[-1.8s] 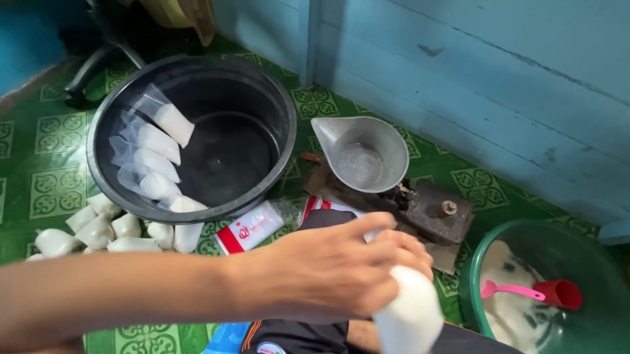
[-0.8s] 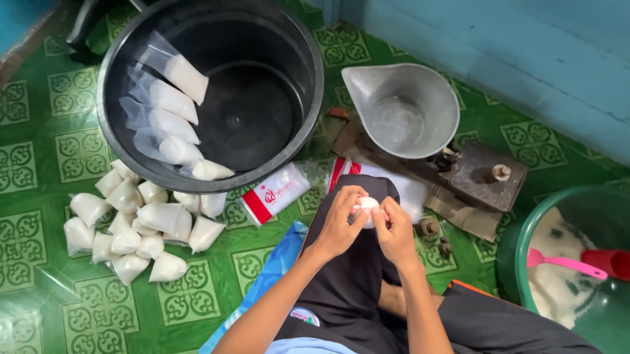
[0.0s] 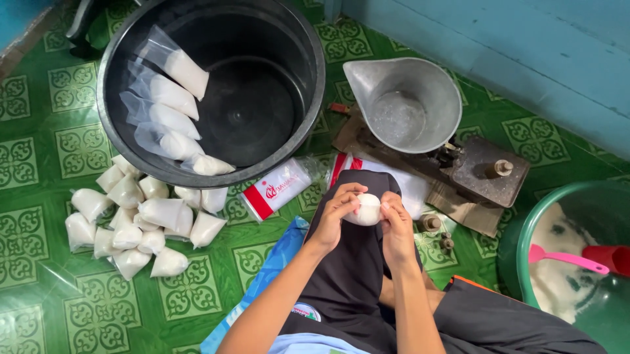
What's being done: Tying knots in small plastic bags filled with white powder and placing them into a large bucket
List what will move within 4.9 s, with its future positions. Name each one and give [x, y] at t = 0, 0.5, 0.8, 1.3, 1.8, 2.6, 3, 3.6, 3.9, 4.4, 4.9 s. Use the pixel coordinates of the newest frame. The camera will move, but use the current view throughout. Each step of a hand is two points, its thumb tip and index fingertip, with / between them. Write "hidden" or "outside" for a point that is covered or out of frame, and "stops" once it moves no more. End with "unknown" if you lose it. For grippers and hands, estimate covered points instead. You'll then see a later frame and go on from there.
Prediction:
left hand: [357, 202]/[353, 216] [366, 211]/[359, 215] [360, 210]/[363, 209] [363, 208]/[364, 205] [368, 207]/[364, 203] [365, 209]/[360, 201] [371, 214]/[370, 202] [373, 206]/[363, 209] [366, 198]/[357, 204] [367, 207]/[363, 211] [370, 201]/[364, 211]
right hand: [384, 203]/[385, 220] [381, 206]/[373, 212] [373, 214]/[367, 203] [373, 204]/[376, 200] [372, 209]/[367, 199] [378, 205]/[374, 209] [373, 204]/[377, 212] [378, 202]/[377, 210] [376, 210]/[381, 216] [371, 216]/[375, 220] [366, 215]/[373, 217]

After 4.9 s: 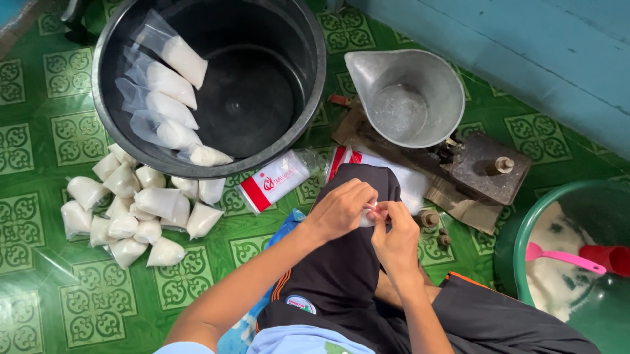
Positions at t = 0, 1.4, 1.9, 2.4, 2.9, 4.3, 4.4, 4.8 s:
small plastic bag of white powder: [367, 214] [355, 210] [356, 207] [356, 204] [359, 208] stops
left hand: [374, 197]/[368, 207] [356, 196]/[344, 207] [356, 201]/[345, 210] [353, 191]/[346, 203] [362, 218]/[356, 209] [358, 200]/[355, 214] [362, 199]/[353, 212] [368, 202]/[356, 202]
right hand: [369, 210]/[376, 213] [374, 207]/[371, 218] [374, 202]/[367, 206] [373, 194]/[368, 202] [382, 214]/[365, 206] [373, 198]/[375, 204] [370, 202]/[376, 207] [369, 199]/[371, 211]

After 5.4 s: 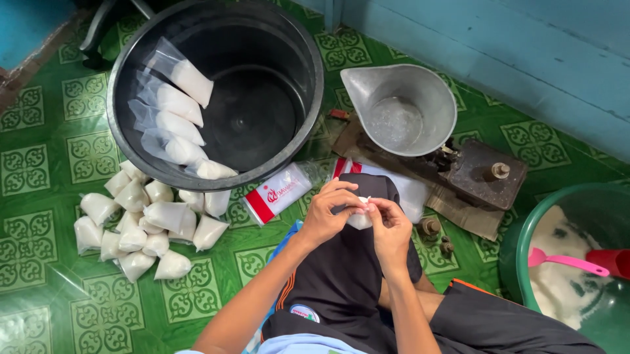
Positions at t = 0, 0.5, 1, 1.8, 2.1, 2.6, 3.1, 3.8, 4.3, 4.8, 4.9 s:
left hand: [365, 210]/[362, 208] [364, 210]/[362, 202] [361, 207]/[363, 169] [362, 209]/[365, 187] [363, 212]/[363, 212] [360, 212]/[355, 213] [360, 214]/[357, 212] [361, 217]/[356, 217] [358, 212]/[357, 211] [359, 205]/[354, 205] [361, 205]/[356, 205]
right hand: [369, 206]/[369, 201] [372, 204]/[364, 202] [366, 209]/[365, 211] [364, 212]/[364, 215] [365, 211]/[361, 219] [362, 217]/[361, 224] [359, 220]/[357, 226] [359, 219]/[358, 224] [360, 218]/[359, 222] [371, 215]/[365, 220] [375, 216]/[366, 221]

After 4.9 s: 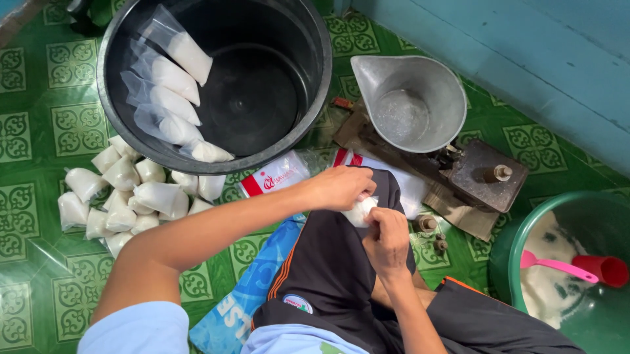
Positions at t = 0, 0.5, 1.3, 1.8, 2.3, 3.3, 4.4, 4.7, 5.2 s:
small plastic bag of white powder: [360, 211] [362, 212] [360, 215] [362, 203] [398, 196] [350, 196] [116, 226] [86, 221] [83, 217]
left hand: [362, 199]/[357, 199] [364, 204]/[364, 200] [356, 199]/[360, 199] [371, 228]/[365, 188] [409, 223]/[405, 177] [174, 285]/[159, 288] [170, 295]/[156, 305] [180, 293]/[165, 305] [183, 293]/[166, 306]
right hand: [377, 212]/[368, 216] [368, 208]/[371, 208] [369, 209]/[371, 216] [384, 202]/[384, 209] [386, 222]/[369, 200] [375, 199]/[343, 172] [107, 245]/[112, 209] [87, 238]/[67, 210] [99, 250]/[75, 224]

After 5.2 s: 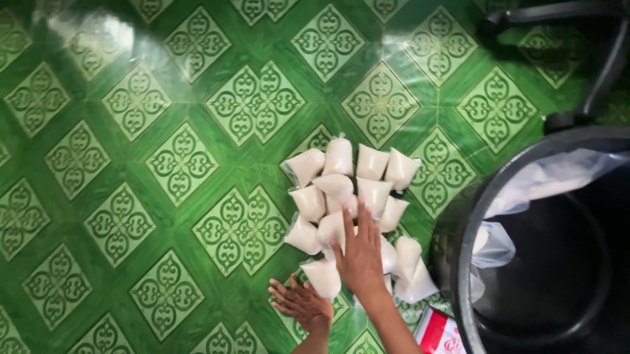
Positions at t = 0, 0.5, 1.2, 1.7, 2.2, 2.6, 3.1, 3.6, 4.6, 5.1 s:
small plastic bag of white powder: [475, 286] [475, 286] [458, 275] [459, 281] outside outside outside outside outside outside
left hand: [308, 284]/[290, 278] [303, 281]/[287, 274] [300, 275]/[285, 268] [300, 276]/[285, 269] [298, 270]/[283, 265] [299, 255]/[286, 250] [339, 303]/[317, 292] outside outside outside
right hand: [334, 242]/[346, 208] [413, 284]/[422, 263] [463, 289]/[474, 318] [475, 300]/[472, 315] outside outside outside outside outside outside

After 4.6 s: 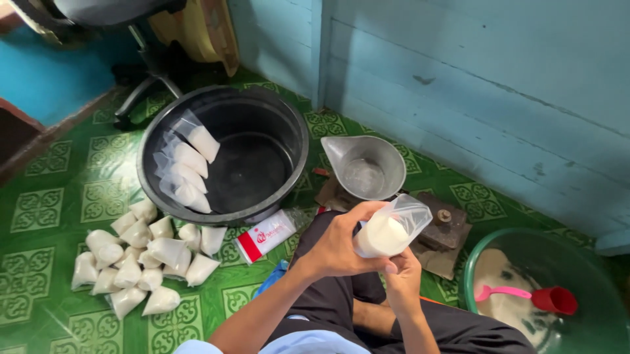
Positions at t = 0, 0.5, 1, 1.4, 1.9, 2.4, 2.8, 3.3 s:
small plastic bag of white powder: [388, 231] [386, 233] [389, 257] [391, 254] [385, 260] [388, 278] [391, 294] [391, 266]
left hand: [393, 271]/[390, 209] [395, 262]/[392, 228] [394, 284]/[399, 252] [397, 275]/[394, 259] [401, 278]/[395, 262] [396, 298]/[391, 283] [401, 313]/[401, 291] [398, 285]/[393, 260]
right hand: [382, 263]/[384, 240] [407, 268]/[430, 206] [429, 278]/[427, 269] [430, 263]/[422, 229] [395, 232]/[417, 250] [406, 245]/[427, 270] [415, 265]/[450, 286] [417, 255]/[420, 244]

